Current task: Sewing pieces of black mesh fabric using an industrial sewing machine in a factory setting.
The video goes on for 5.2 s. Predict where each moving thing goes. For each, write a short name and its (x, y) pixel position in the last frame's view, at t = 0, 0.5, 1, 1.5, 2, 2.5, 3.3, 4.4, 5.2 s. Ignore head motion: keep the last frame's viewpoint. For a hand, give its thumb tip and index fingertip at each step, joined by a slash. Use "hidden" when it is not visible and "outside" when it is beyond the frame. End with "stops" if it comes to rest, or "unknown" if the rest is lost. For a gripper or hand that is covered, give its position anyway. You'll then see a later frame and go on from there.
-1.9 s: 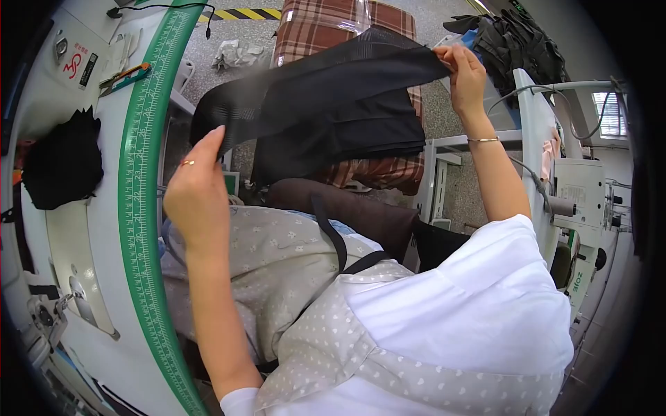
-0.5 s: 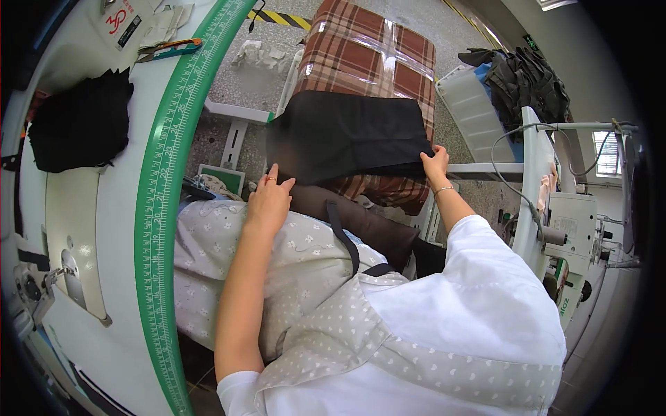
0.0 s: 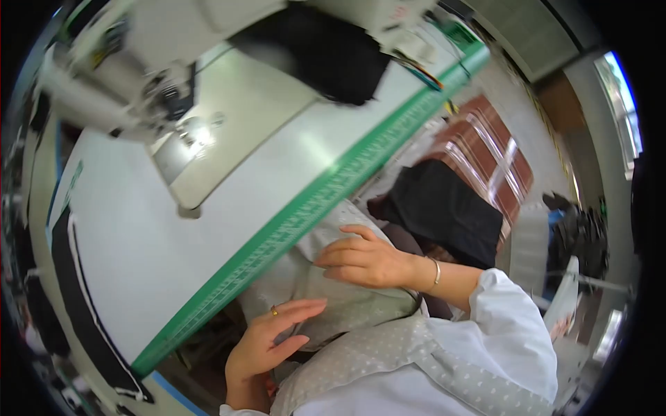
black mesh panel: (81, 307) (81, 307) (78, 307) (160, 281) (211, 233) (210, 235) (200, 232) (207, 232) (187, 225)
left hand: (305, 338)/(318, 306) (117, 368)/(103, 360) (93, 356)/(91, 352) (197, 290)/(164, 259) (199, 220)/(172, 175) (152, 215)/(143, 180) (135, 244)/(132, 218) (126, 244)/(126, 220) (147, 254)/(145, 232)
right hand: (340, 275)/(331, 274) (238, 256)/(221, 258) (238, 255)/(221, 256) (249, 299)/(212, 251) (341, 277)/(327, 280) (328, 276)/(316, 270) (325, 275)/(315, 273) (327, 265)/(323, 260) (344, 82)/(347, 76)

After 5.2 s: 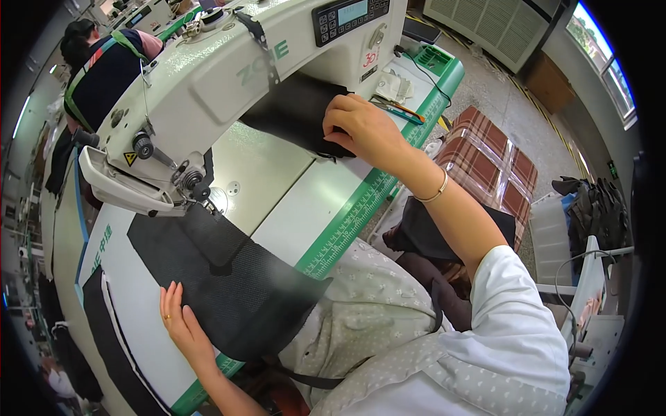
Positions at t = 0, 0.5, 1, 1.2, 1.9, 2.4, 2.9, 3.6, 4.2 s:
black mesh panel: (224, 276) (224, 276) (224, 276) (224, 276) (191, 301) (195, 298) (206, 304) (195, 412) outside
black fabric strip: (302, 114) (312, 270) (241, 342) (214, 271) (212, 273) (216, 267) (225, 273) (181, 403) outside
left hand: (182, 306)/(178, 287) (282, 275)/(332, 248) (211, 330)/(195, 294) (162, 234)/(168, 226) (171, 228)/(169, 229) (180, 219)/(176, 220) (187, 227)/(178, 227) (120, 404)/(131, 355) (253, 392)/(246, 373)
right hand: (331, 137)/(332, 131) (349, 334)/(346, 330) (312, 353)/(283, 328) (272, 309)/(243, 296) (256, 320)/(240, 310) (266, 314)/(250, 299) (260, 282)/(241, 269) (199, 358)/(189, 358) outside

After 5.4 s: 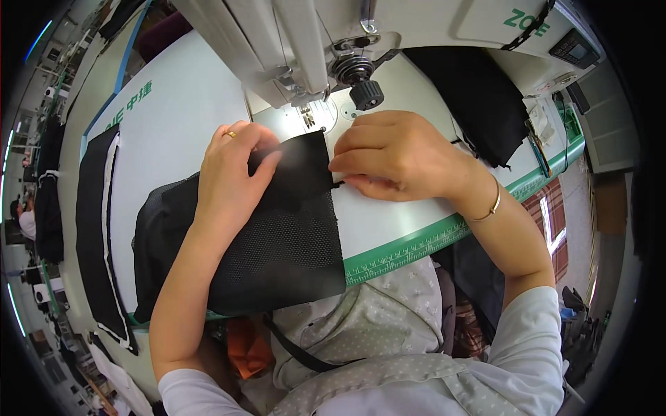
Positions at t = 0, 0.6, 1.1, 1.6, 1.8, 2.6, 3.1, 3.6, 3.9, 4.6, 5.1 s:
black mesh panel: (255, 239) (262, 235) (255, 231) (248, 227) (248, 228) (249, 228) (247, 228) (247, 226) (242, 225) (241, 223) (241, 208)
black fabric strip: (245, 182) (254, 173) (236, 183) (232, 185) (232, 186) (232, 183) (230, 184) (227, 185) (218, 182) (215, 182) (218, 169)
left hand: (273, 158)/(267, 148) (280, 148)/(266, 144) (297, 218)/(298, 186) (298, 216)/(300, 213) (301, 217)/(301, 213) (304, 217)/(306, 211) (317, 233)/(324, 191) (317, 221)/(313, 156) (310, 209)/(308, 144) (318, 201)/(311, 137) (313, 208)/(308, 164)
right hand: (353, 180)/(344, 171) (353, 164)/(351, 154) (353, 173)/(352, 165) (351, 174)/(349, 166) (351, 174)/(348, 166) (352, 171)/(351, 163) (353, 170)/(349, 160) (349, 168)/(342, 158) (344, 161)/(331, 150) (348, 154)/(331, 143) (345, 151)/(343, 144)

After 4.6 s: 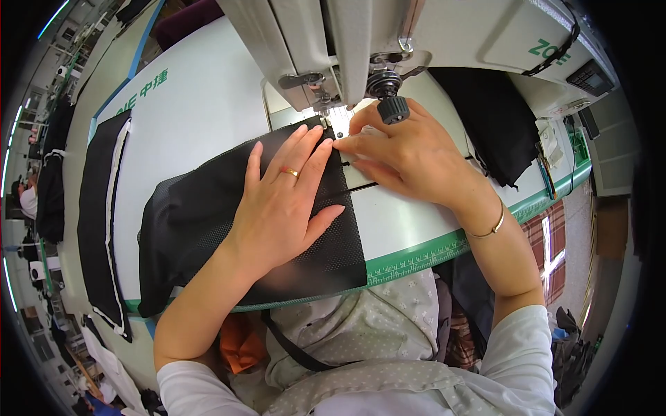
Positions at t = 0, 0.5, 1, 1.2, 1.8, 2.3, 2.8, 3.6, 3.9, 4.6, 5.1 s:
black mesh panel: (250, 220) (251, 205) (252, 202) (254, 204) (248, 195) (252, 189) (251, 189) (239, 202) (360, 214) (382, 190) (377, 193)
black fabric strip: (227, 177) (231, 164) (232, 164) (230, 164) (215, 153) (218, 152) (218, 152) (204, 156) (302, 225) (328, 211) (324, 201)
left hand: (328, 205)/(327, 141) (322, 211)/(322, 167) (317, 188)/(323, 174) (324, 210)/(327, 176) (320, 196)/(321, 145) (329, 189)/(319, 141) (330, 197)/(321, 136) (218, 202)/(205, 167) (308, 322)/(310, 283) (309, 266)/(312, 209) (308, 252)/(319, 200)
right hand: (361, 161)/(347, 149) (360, 158)/(358, 150) (360, 162)/(358, 154) (356, 164)/(360, 158) (364, 149)/(345, 133) (366, 146)/(359, 137) (363, 147)/(358, 138) (353, 248)/(332, 226) (445, 153)/(431, 133) (348, 272)/(343, 216) (357, 249)/(351, 195)

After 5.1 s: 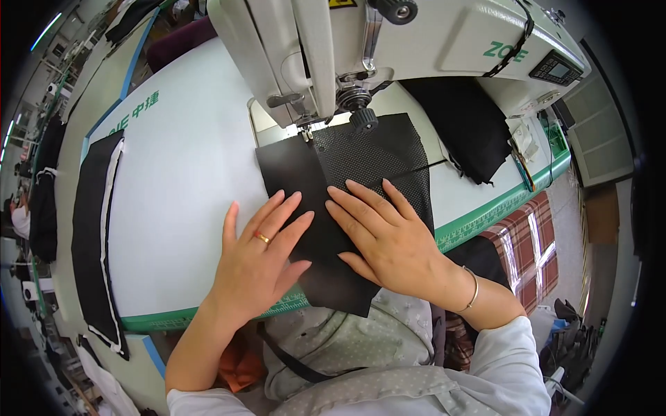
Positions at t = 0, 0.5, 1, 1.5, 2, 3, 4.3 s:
black mesh panel: (359, 203) (357, 203) (348, 197) (357, 205) (359, 216) (365, 218) (357, 198)
black fabric strip: (310, 213) (309, 215) (308, 214) (310, 214) (317, 223) (314, 227) (306, 207)
left hand: (298, 263)/(305, 212) (309, 218)/(312, 162) (304, 205)/(312, 163) (289, 325)/(302, 314) (335, 310)/(334, 321) (343, 310)/(339, 324) (306, 233)/(318, 182)
right hand: (344, 257)/(334, 206) (345, 257)/(336, 205) (339, 234)/(330, 181) (421, 281)/(422, 271) (394, 295)/(396, 266) (440, 282)/(451, 244) (377, 283)/(349, 246)

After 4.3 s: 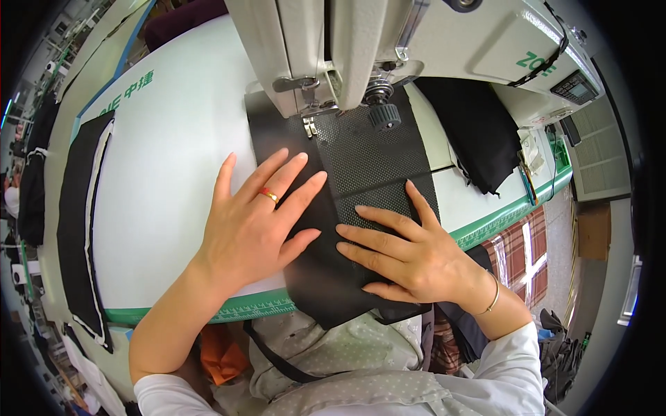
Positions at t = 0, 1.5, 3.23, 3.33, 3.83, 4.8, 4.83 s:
black mesh panel: (359, 198) (335, 190) (340, 186) (340, 183) (337, 188) (341, 195) (340, 194)
black fabric strip: (304, 203) (281, 145) (286, 141) (286, 137) (271, 139) (281, 143) (280, 142)
left hand: (301, 231)/(319, 177) (265, 147)/(275, 135) (287, 192)/(291, 180) (289, 187)/(301, 174) (283, 198)/(311, 182) (298, 218)/(309, 187) (298, 215)/(309, 184)
right hand: (373, 288)/(347, 248) (368, 187)/(364, 171) (362, 217)/(342, 186) (365, 215)/(342, 183) (354, 219)/(333, 189) (357, 210)/(332, 184) (356, 208)/(331, 181)

